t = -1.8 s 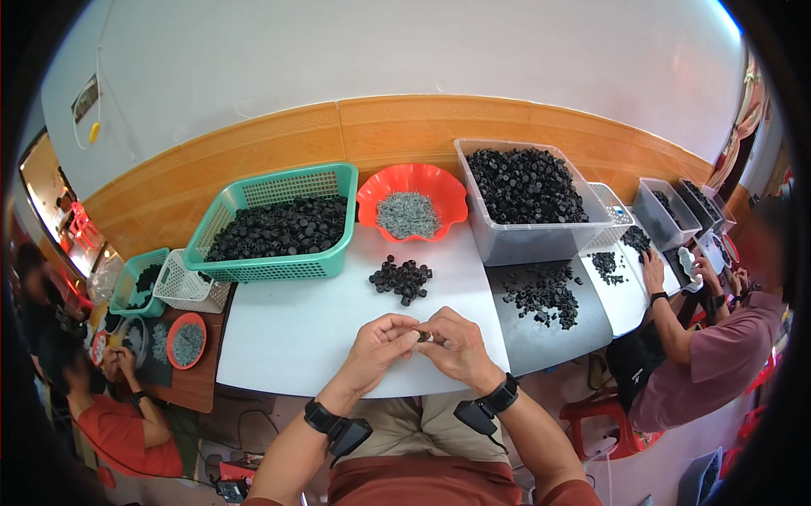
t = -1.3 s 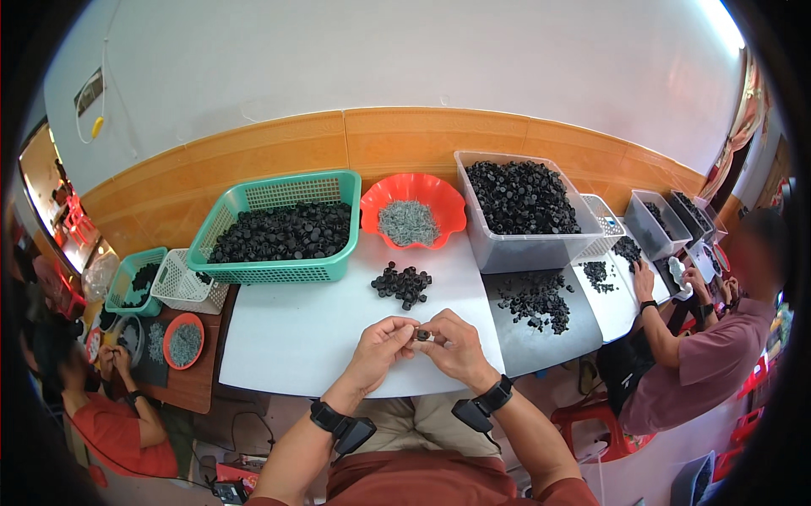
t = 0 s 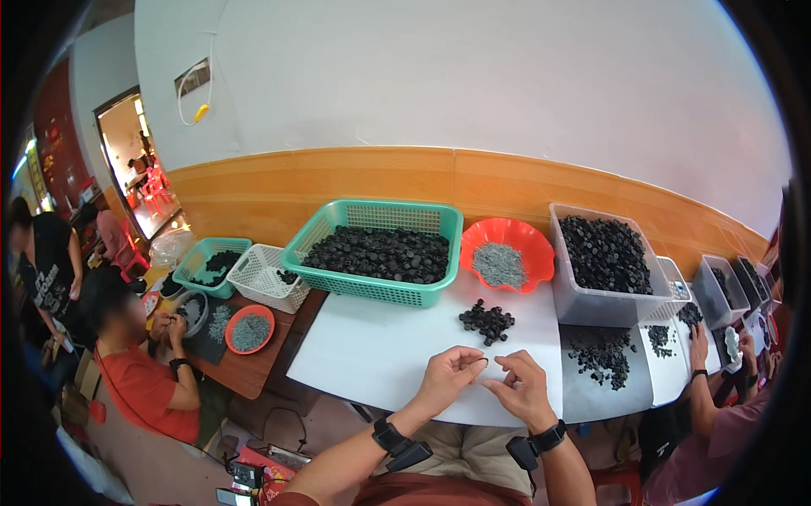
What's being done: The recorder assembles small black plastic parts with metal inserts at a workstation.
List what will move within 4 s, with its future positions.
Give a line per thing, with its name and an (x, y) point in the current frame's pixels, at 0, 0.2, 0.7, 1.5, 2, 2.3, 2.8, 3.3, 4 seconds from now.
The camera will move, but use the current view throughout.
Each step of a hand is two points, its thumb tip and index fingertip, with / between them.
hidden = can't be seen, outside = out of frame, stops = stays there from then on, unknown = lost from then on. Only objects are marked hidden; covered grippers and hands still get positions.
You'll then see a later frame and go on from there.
black plastic cap assembly: (485, 362) (439, 329) hidden hidden hidden hidden hidden hidden hidden
left hand: (482, 363)/(482, 355) (441, 332)/(438, 324) (382, 293)/(379, 286) (468, 337)/(469, 328) (474, 344)/(477, 337) stops
right hand: (486, 382)/(496, 361) (488, 382)/(497, 365) (488, 379)/(493, 367) (487, 378)/(491, 369) (497, 362)/(501, 353) (512, 286)/(515, 275) (506, 281)/(499, 253) (508, 275)/(507, 266) (515, 267)/(515, 262)

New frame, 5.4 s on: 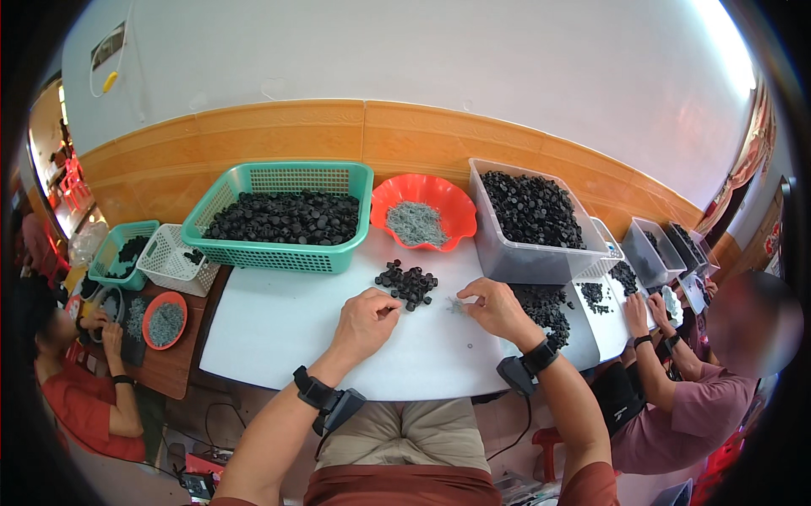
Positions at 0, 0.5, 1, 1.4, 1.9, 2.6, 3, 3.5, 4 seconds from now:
left hand: (397, 312)/(399, 305) (397, 312)/(399, 306) (396, 311)/(399, 305) (396, 312)/(398, 305) (400, 317)/(403, 310) (424, 344)/(425, 337) (426, 346)/(426, 338) (421, 349)/(421, 326) (420, 352)/(422, 328)
right hand: (468, 309)/(460, 298) (474, 314)/(465, 307) (476, 313)/(470, 305) (466, 324)/(462, 320) (466, 328)/(463, 322) (441, 344)/(439, 337) (438, 345)/(437, 341) stops

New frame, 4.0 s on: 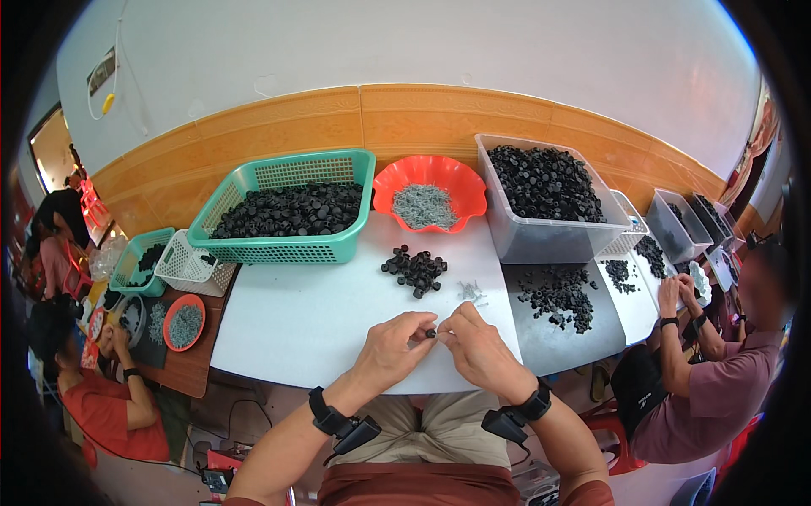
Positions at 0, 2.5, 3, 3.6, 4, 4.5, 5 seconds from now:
small black plastic insert: (431, 333) (454, 325) (456, 325) (459, 322) (457, 324) (452, 327) (448, 331)
round black plastic cap: hidden hidden (417, 295) (421, 310) (431, 319) (433, 325) (438, 328)
left hand: (431, 341)/(432, 316) (420, 314)/(414, 306) (421, 302)/(416, 288) (422, 317)/(422, 304) (426, 323)/(430, 309) (422, 323)/(433, 315) (426, 326)/(438, 318)
right hand: (445, 338)/(443, 331) (454, 331)/(461, 319) (456, 331)/(461, 320) (459, 329)/(461, 320) (455, 331)/(459, 321) (451, 335)/(455, 326) (447, 338)/(451, 325)

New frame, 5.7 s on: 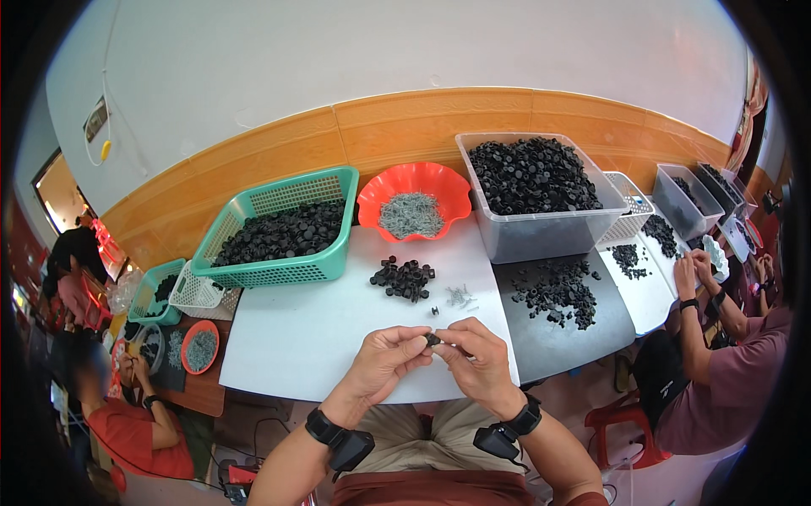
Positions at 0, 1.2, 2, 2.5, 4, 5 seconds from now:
small black plastic insert: (435, 340) (433, 342) (435, 343) (436, 345) (431, 340) (411, 286)
round black plastic cap: (431, 339) (431, 342) (434, 343) (435, 345) (431, 340) (411, 286)
left hand: (418, 340)/(429, 329) (420, 341)/(430, 332) (424, 345)/(435, 335) (425, 348)/(434, 338) (423, 342)/(425, 331) (409, 287)/(404, 280)
right hand: (436, 348)/(437, 334) (440, 349)/(437, 335) (439, 352)/(439, 339) (435, 353)/(439, 342) (460, 329)/(459, 317) (470, 331)/(470, 322)

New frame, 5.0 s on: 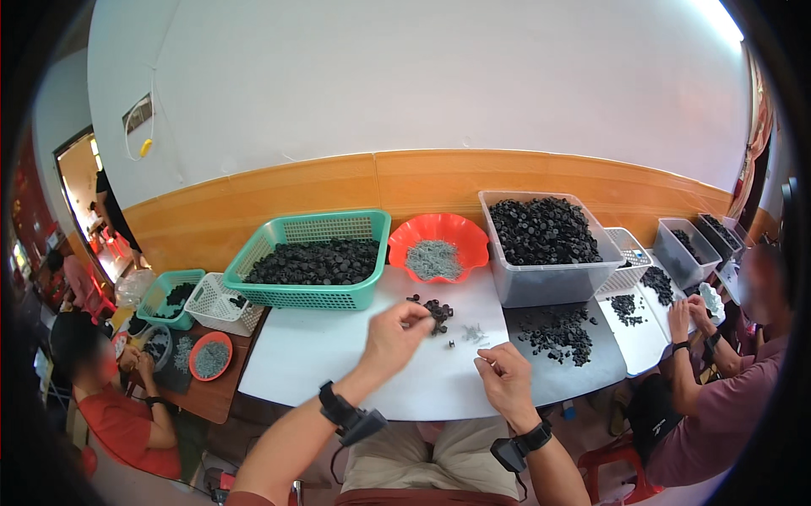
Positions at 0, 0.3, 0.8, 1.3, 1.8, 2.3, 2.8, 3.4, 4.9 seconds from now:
small black plastic insert: (430, 319) (328, 258) hidden hidden hidden hidden hidden hidden hidden
round black plastic cap: (430, 319) (328, 258) hidden hidden hidden hidden hidden hidden hidden
grey metal pin: hidden hidden hidden hidden hidden hidden (481, 341) (462, 356) (462, 361)
left hand: (428, 320)/(424, 314) (333, 266)/(330, 257) (442, 347)/(444, 336) (449, 354)/(449, 346) (450, 355)/(451, 348) (454, 358)/(455, 350) (454, 360)/(456, 350) (456, 360)/(457, 353) (456, 367)/(454, 353)
right hand: (478, 361)/(479, 353) (473, 361)/(473, 354) (471, 360)/(471, 353) (479, 354)/(480, 348) (502, 347)/(504, 339) (492, 346)/(488, 337) (491, 347)/(489, 339) (468, 358)/(468, 347) (466, 361)/(469, 362)

